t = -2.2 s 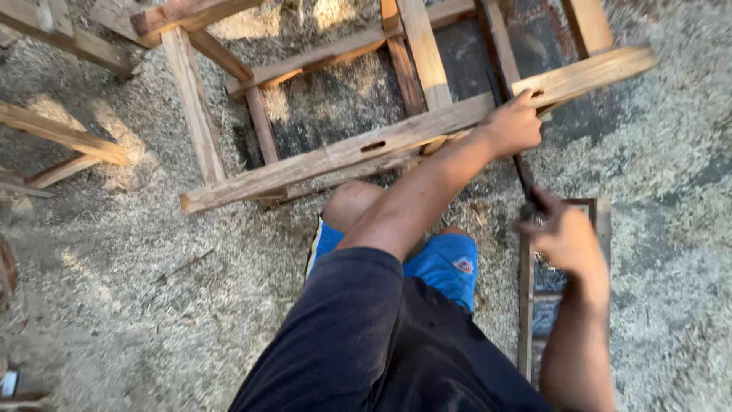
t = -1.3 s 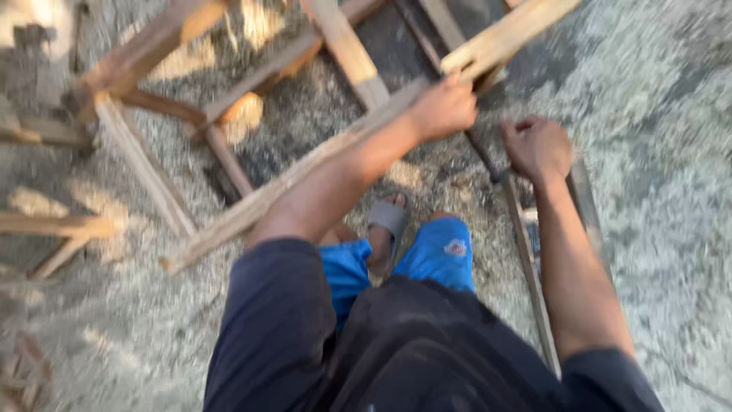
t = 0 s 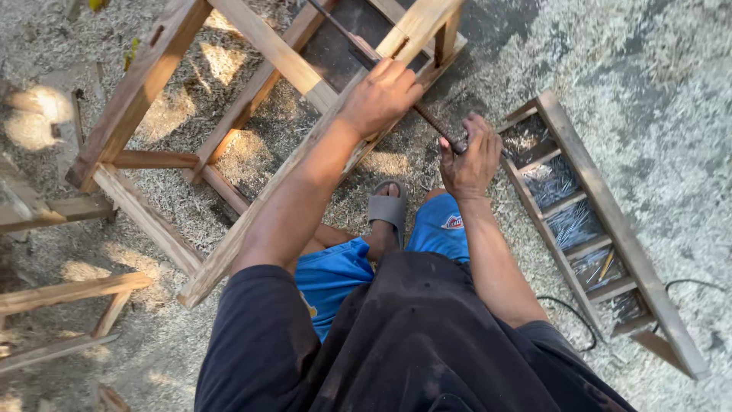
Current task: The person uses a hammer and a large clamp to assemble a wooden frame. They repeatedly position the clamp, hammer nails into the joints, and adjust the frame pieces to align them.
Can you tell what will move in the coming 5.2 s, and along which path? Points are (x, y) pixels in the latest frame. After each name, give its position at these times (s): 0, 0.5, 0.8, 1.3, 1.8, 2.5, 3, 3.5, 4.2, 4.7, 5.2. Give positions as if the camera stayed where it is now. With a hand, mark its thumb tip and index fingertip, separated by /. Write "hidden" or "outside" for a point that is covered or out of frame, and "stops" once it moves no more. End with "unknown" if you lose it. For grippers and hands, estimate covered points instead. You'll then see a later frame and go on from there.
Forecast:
long metal bar clamp: (368, 57) (371, 69) (410, 88) stops
black-handled claw hammer: hidden hidden (492, 271) (492, 271) (492, 271) (492, 271) (492, 271) (492, 271) (472, 257) (457, 248) (492, 284)
small bunch of nails: hidden hidden hidden hidden (449, 240) (405, 250) (399, 243) (443, 237) hidden hidden hidden
left hand: (409, 97)/(409, 93) (408, 140)/(420, 110) (393, 242)/(394, 224) (393, 266)/(390, 247) (445, 239)/(447, 233) (403, 238)/(408, 235) (404, 235)/(408, 240) (441, 213)/(457, 226) (620, 284)/(634, 290) (680, 277)/(674, 297) (369, 235)/(390, 249)
right hand: (439, 138)/(464, 121) (489, 195)/(498, 189) (550, 204)/(552, 202) (542, 183)/(555, 184) (453, 239)/(452, 239) (555, 181)/(555, 182) (544, 164)/(541, 171) (503, 220)/(503, 220) (472, 256)/(484, 257) (446, 248)/(434, 261) (476, 298)/(490, 309)

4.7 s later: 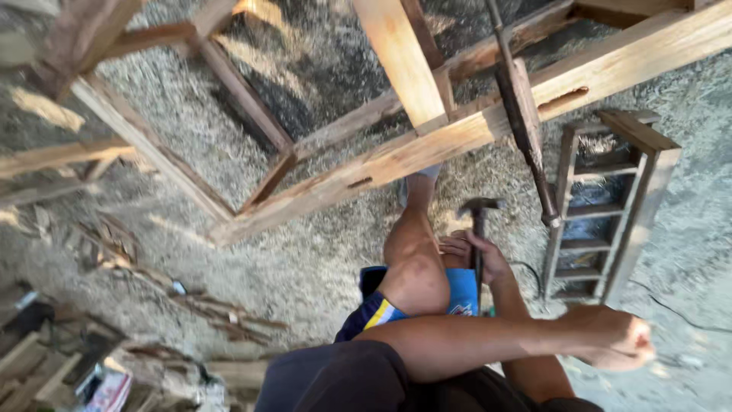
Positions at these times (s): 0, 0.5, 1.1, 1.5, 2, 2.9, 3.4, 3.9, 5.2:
black-handled claw hammer: (478, 232) (499, 295) (511, 259) (548, 284) (511, 261) (519, 202) (504, 184) (511, 173) (493, 175)
small bunch of nails: hidden hidden (441, 251) (478, 272) hidden hidden hidden hidden hidden
left hand: (641, 355)/(625, 358) (414, 248)/(429, 261) (410, 226)/(435, 200) (444, 245)/(467, 229) (480, 286)/(476, 268) (435, 145)/(433, 131) (446, 145)/(443, 130) (419, 147)/(410, 140) (391, 151)/(381, 164)
right hand: (468, 233)/(452, 237) (483, 312)/(489, 317) (458, 267)/(471, 256) (495, 286)/(509, 283) (499, 276)/(514, 266) (507, 242)/(506, 239) (491, 213)/(502, 197) (514, 229)/(518, 241) (488, 211)/(491, 224)

